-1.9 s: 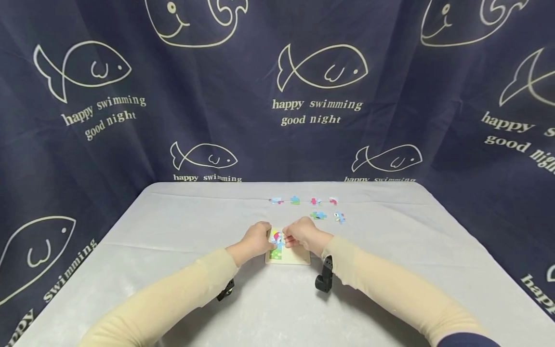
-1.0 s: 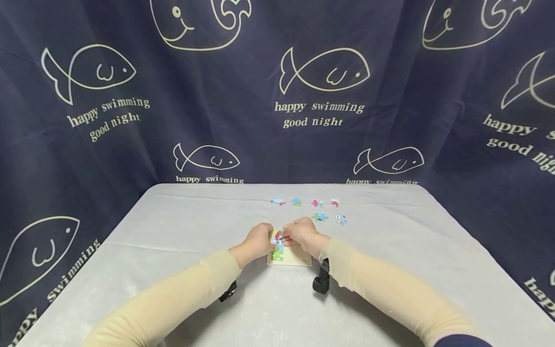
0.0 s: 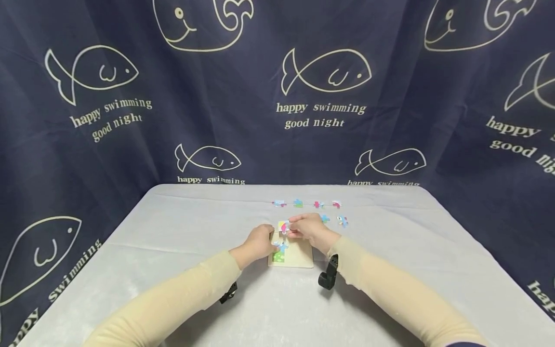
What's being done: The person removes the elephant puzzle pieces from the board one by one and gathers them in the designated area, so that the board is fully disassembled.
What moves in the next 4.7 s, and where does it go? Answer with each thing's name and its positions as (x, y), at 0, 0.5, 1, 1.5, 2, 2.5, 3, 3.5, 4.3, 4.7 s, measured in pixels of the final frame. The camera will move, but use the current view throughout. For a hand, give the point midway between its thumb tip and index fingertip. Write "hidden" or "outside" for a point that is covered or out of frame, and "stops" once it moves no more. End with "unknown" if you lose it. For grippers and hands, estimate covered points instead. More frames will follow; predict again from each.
yellow and pink puzzle piece: (284, 227) (295, 219) stops
right hand: (294, 225) (305, 218) (308, 215) (309, 216) (310, 217) (302, 222) (293, 234) (289, 243) stops

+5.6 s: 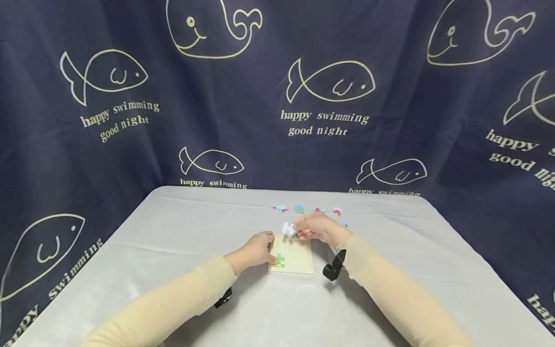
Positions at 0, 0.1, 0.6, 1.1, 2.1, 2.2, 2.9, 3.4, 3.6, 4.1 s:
light blue puzzle piece: (289, 229) (287, 228) (279, 220) stops
right hand: (298, 229) (296, 226) (288, 218) (289, 219) (290, 225) (290, 228) (286, 249) (286, 258) stops

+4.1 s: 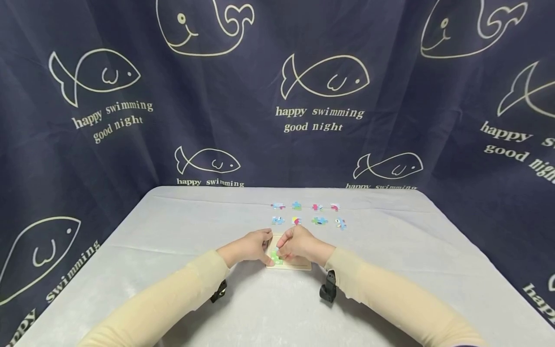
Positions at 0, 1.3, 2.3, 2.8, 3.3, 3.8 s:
green puzzle piece: (277, 257) (276, 226) (264, 213) (257, 217) stops
right hand: (283, 254) (286, 222) (272, 210) (266, 213) (267, 213) (276, 202)

